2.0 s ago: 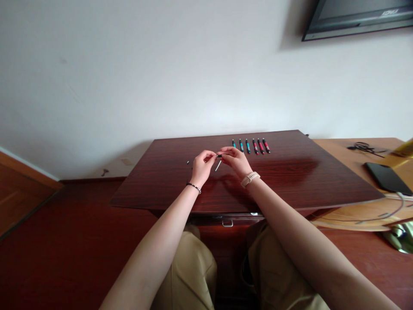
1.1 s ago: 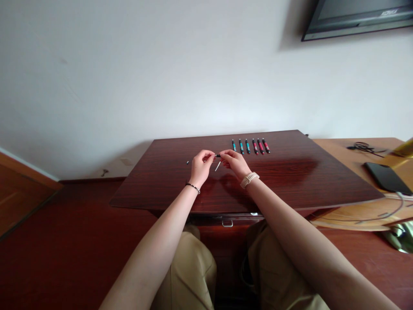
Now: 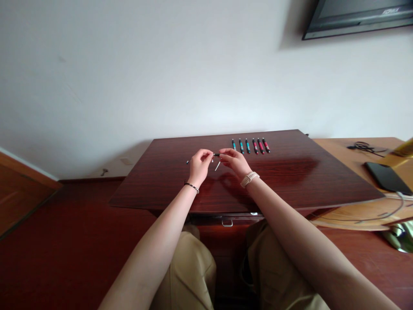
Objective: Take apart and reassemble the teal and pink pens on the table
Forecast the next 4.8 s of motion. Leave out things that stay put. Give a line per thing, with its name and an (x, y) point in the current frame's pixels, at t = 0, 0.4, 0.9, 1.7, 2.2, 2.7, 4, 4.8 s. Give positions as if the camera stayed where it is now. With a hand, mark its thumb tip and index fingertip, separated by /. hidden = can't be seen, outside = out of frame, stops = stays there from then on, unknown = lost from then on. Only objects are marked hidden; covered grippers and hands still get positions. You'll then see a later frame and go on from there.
black pen grip section: (217, 155) (218, 156) (218, 155) (218, 157) (220, 158) (219, 159) (232, 158) (239, 159)
left hand: (213, 154)/(213, 155) (215, 155)/(215, 156) (216, 153)/(215, 155) (216, 154)/(215, 156) (217, 154)/(216, 157) (216, 153)/(215, 157) (219, 166)/(220, 162) (218, 168)/(220, 168)
right hand: (219, 156)/(221, 153) (221, 153)/(220, 155) (220, 154)/(220, 154) (218, 154)/(219, 155) (219, 151)/(216, 156) (218, 153)/(216, 158) (230, 152)/(230, 155) (242, 158)/(241, 156)

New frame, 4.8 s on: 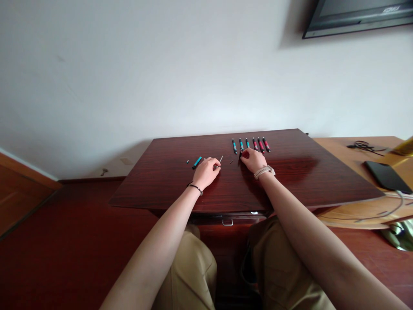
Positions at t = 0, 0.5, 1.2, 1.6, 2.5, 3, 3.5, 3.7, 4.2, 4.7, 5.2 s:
white ink refill: (221, 159) (220, 160) (220, 159) (219, 161) (221, 167) (222, 167) (222, 167) (221, 168) (218, 169) (222, 168) (222, 169)
left hand: (219, 168)/(220, 168) (218, 168)/(219, 168) (217, 167)/(220, 170) (212, 167)/(215, 170) stops
right hand: (242, 158)/(241, 155) (243, 160)/(244, 156) (233, 162)/(232, 160) (233, 162)/(232, 163) (232, 163)/(231, 163) (233, 163)/(231, 164) (232, 164)/(231, 164) (231, 165)/(229, 165) (223, 167)/(221, 168) (238, 149)/(239, 143) (240, 153)/(240, 154)

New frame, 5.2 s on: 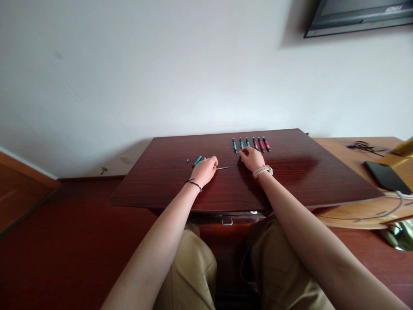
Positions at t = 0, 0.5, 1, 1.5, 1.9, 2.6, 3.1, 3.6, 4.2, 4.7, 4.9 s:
black pen grip section: (240, 158) (235, 164) (232, 165) (229, 165) (223, 166) (225, 160) (233, 151) (242, 149) stops
white ink refill: (222, 168) (222, 168) (222, 168) (221, 168) (219, 168) (218, 161) (225, 149) (238, 144) stops
left hand: (213, 167)/(217, 167) (214, 167)/(217, 166) (214, 167)/(217, 166) (214, 167)/(217, 166) (216, 166)/(219, 165) (216, 161)/(217, 155) (195, 161)/(202, 153) (192, 161)/(198, 156) (203, 161)/(208, 158) (211, 163)/(215, 159) (212, 162)/(215, 160)
right hand: (240, 152)/(241, 154) (235, 161)/(235, 165) (233, 162)/(233, 166) (229, 161)/(230, 165) (225, 164)/(225, 167) (227, 159)/(227, 159) (235, 152)/(235, 151) (241, 147)/(245, 150) stops

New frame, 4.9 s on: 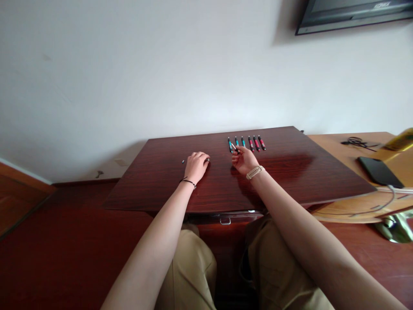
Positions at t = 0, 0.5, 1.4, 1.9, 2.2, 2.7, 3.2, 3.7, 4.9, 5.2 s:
left hand: (208, 162)/(211, 160) (200, 160)/(205, 156) (206, 164)/(205, 165) (204, 162)/(205, 164) (205, 162)/(205, 164) (203, 157)/(206, 158) (206, 157)/(211, 158) stops

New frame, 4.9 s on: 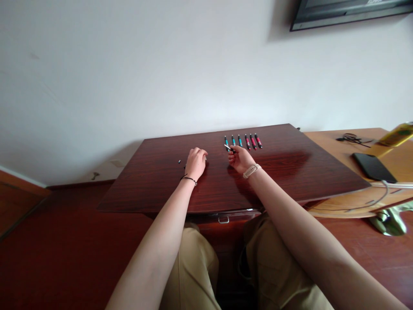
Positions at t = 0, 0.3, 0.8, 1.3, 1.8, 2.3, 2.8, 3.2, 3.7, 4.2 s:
left hand: (204, 155)/(208, 157) (204, 155)/(209, 157) (204, 155)/(209, 157) (204, 154)/(209, 156) (203, 153)/(208, 156) (204, 153)/(209, 155) (204, 153)/(208, 155) (205, 154)/(209, 156) (205, 158)/(208, 157) (192, 160)/(191, 157)

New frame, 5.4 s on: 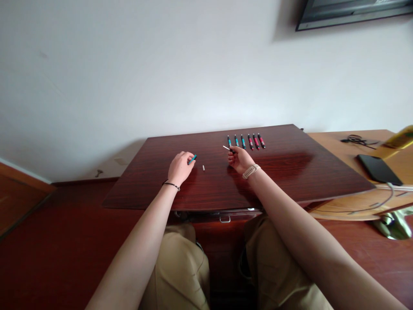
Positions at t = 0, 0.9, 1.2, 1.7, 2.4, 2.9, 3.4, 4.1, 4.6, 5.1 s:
black pen grip section: (232, 151) (231, 151) (230, 152) (230, 153) (230, 153) (230, 152) (230, 152) (221, 162) (219, 162) hidden
white ink refill: (226, 147) (226, 148) (224, 152) (224, 151) (224, 151) (224, 150) (223, 152) (214, 163) (212, 164) hidden
teal pen barrel: (193, 159) (194, 151) (196, 151) (199, 155) (203, 160) (202, 164) (199, 168) (201, 167) (201, 167) (205, 159)
left hand: (194, 161)/(196, 160) (191, 156)/(192, 155) (193, 151)/(192, 150) (199, 152)/(198, 150) (204, 158)/(205, 156) (203, 164)/(203, 162) (200, 168)/(198, 168) (201, 168)/(200, 168) (202, 168)/(202, 168) (206, 160)/(205, 158)
right hand: (230, 147)/(233, 150) (230, 149)/(232, 150) (229, 150)/(231, 149) (229, 150)/(231, 149) (229, 150)/(231, 149) (229, 149)/(230, 148) (229, 149)/(229, 149) (218, 161)/(218, 157) (214, 162)/(217, 157) (213, 158)/(213, 155)

